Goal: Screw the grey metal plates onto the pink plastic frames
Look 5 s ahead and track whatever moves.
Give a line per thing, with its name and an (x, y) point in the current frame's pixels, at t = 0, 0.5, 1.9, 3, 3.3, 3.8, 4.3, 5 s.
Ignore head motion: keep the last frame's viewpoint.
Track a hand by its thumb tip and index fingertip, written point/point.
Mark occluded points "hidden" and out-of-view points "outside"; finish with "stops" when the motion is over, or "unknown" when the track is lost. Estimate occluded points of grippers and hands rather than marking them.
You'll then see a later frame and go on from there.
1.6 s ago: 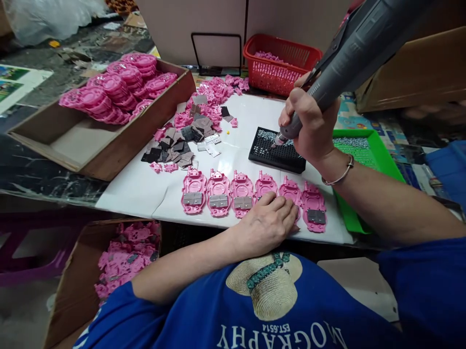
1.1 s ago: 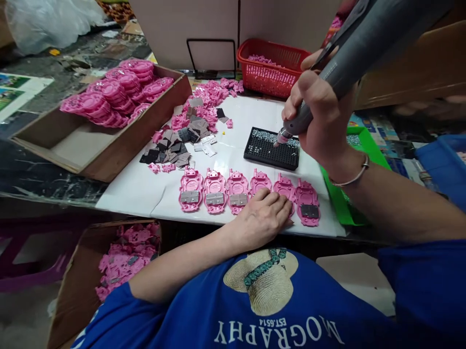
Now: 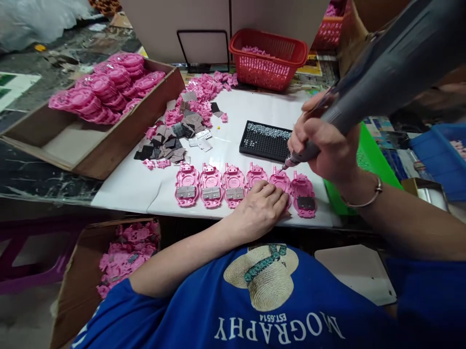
grey electric screwdriver: (375, 82) (317, 39) (388, 102) (397, 76) (342, 35) (308, 45) (314, 34) (347, 88)
pink plastic frame with dark plate: (256, 179) (256, 179) (256, 179) (257, 182) (268, 185) stops
pink plastic frame with plate: (280, 186) (280, 186) (280, 186) (292, 192) stops
left hand: (291, 211)/(287, 197) (291, 212)/(286, 198) (292, 212)/(287, 197) (270, 206)/(266, 188) (275, 206)/(272, 191) stops
right hand: (301, 121)/(310, 108) (269, 67)/(276, 68) (317, 133)/(326, 117) (338, 85)/(353, 73) (281, 70)/(290, 67) (257, 75)/(269, 74) (260, 71)/(272, 68) (282, 121)/(290, 108)

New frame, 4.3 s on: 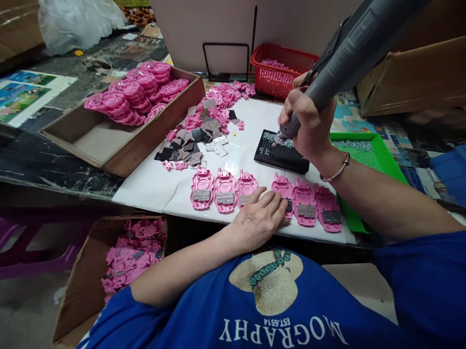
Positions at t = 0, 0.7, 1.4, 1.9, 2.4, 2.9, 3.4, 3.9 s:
grey electric screwdriver: (346, 58) (380, 111) (383, 85) (330, 71) (347, 62) (396, 106) (386, 104) (407, 92)
left hand: (290, 219)/(287, 202) (290, 218)/(288, 202) (292, 218)/(288, 202) (291, 217)/(287, 201) (292, 217)/(287, 202) (291, 217)/(288, 202) (291, 217)/(289, 202) (278, 217)/(281, 202)
right hand: (289, 88)/(298, 85) (310, 137)/(317, 125) (315, 106)/(323, 95) (289, 91)/(295, 89) (290, 88)/(299, 86) (319, 138)/(324, 125) (305, 144)/(313, 139) (348, 109)/(361, 95)

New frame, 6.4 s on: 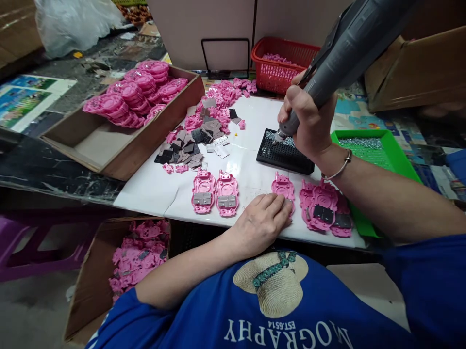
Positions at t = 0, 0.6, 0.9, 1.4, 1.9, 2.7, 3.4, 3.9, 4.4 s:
grey electric screwdriver: (342, 56) (375, 38) (401, 96) (387, 104) (368, 50) (359, 49) (407, 107) (434, 93) (433, 88)
pink plastic frame with plate: (282, 192) (284, 193) (284, 194) (283, 194) (283, 193) (283, 193) (285, 195) (286, 196) (343, 222)
left hand: (291, 220)/(293, 205) (291, 220)/(293, 205) (290, 219)/(294, 205) (290, 219)/(293, 204) (291, 219)/(292, 204) (291, 219)/(292, 205) (291, 219)/(293, 205) (293, 219)/(293, 206) (279, 218)/(279, 199)
right hand: (289, 83)/(296, 84) (309, 68)/(315, 67) (315, 129)/(323, 115) (297, 148)/(307, 145) (301, 84)/(309, 82) (294, 85)/(301, 87) (320, 141)/(326, 126) (337, 129)/(345, 113) (376, 90)/(386, 77)

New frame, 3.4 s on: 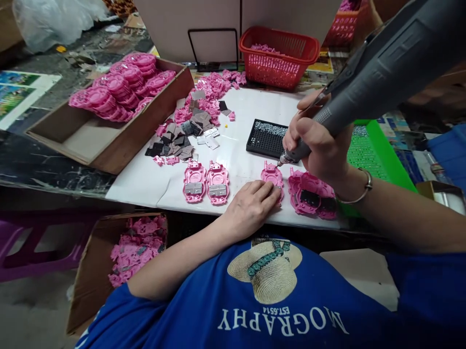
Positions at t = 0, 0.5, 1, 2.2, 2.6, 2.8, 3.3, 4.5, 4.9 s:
grey electric screwdriver: (368, 82) (390, 67) (390, 63) (316, 41) (331, 31) (330, 64) (323, 72) (306, 39) (314, 26)
pink plastic frame with plate: (217, 183) (217, 183) (217, 183) (260, 178) stops
pink plastic frame with plate: (272, 181) (273, 182) (325, 204) stops
left hand: (280, 205)/(282, 191) (281, 205)/(281, 193) (266, 203)/(266, 185) stops
right hand: (295, 121)/(302, 108) (309, 108)/(318, 94) (341, 68)/(351, 55) (264, 77)/(276, 74) (272, 61)/(285, 57) (264, 98)/(273, 92) (260, 116)/(269, 106) (256, 73)/(267, 74) (258, 65)/(270, 66)

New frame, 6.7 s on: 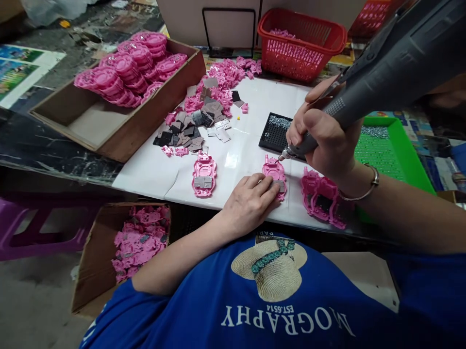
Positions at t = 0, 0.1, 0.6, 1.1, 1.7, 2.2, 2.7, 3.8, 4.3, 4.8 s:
grey electric screwdriver: (373, 80) (371, 80) (367, 86) hidden outside outside (362, 11) (375, 59) (365, 72) outside
pink plastic frame with plate: (204, 175) (204, 175) (204, 175) (204, 175) (205, 175) (264, 171) (267, 173) stops
pink plastic frame with plate: (275, 178) (274, 178) (275, 179) (286, 176) (292, 180) stops
left hand: (280, 200)/(280, 187) (280, 200)/(280, 187) (280, 199)/(281, 187) (299, 199)/(298, 185) (217, 195)/(217, 181) (273, 196)/(273, 185) (277, 200)/(278, 188) (281, 200)/(279, 188) stops
right hand: (302, 114)/(310, 100) (302, 112)/(311, 100) (294, 120)/(307, 115) (451, 3)/(449, 2) (361, 29)/(361, 33) (299, 45)/(307, 47) (292, 56)/(302, 54) (293, 102)/(303, 93) (281, 117)/(295, 116) (306, 44)/(316, 40)

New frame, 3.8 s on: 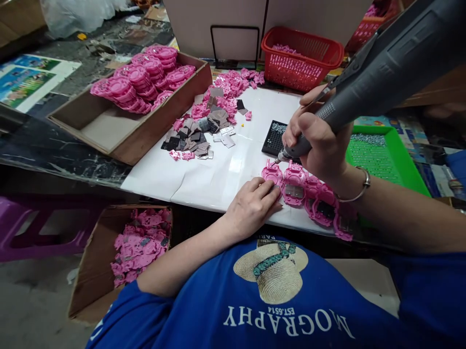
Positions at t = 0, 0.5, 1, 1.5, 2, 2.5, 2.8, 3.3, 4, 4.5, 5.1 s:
grey electric screwdriver: (368, 80) (359, 89) (376, 30) (354, 42) (373, 28) (383, 77) (375, 80) (373, 82) (365, 89) outside outside
pink plastic frame with plate: (271, 177) (271, 178) (271, 178) (271, 177) (271, 178) (272, 180) (272, 178) (272, 178) (272, 178) (302, 182) (305, 184)
left hand: (283, 204)/(281, 192) (283, 203)/(282, 192) (283, 204)/(281, 193) (283, 204)/(280, 194) (284, 203)/(281, 194) (282, 203)/(281, 193) (282, 204)/(282, 193) (283, 204)/(281, 193) (284, 203)/(282, 193) (297, 204)/(299, 190) (297, 190)/(286, 164)
right hand: (296, 114)/(305, 105) (285, 126)/(297, 125) (308, 64)/(317, 59) (296, 72)/(302, 71) (306, 61)/(315, 60) (305, 115)/(313, 103) (298, 119)/(305, 109) (299, 119)/(305, 108) (289, 129)/(302, 124) (423, 53)/(429, 46) (331, 242)/(369, 224)

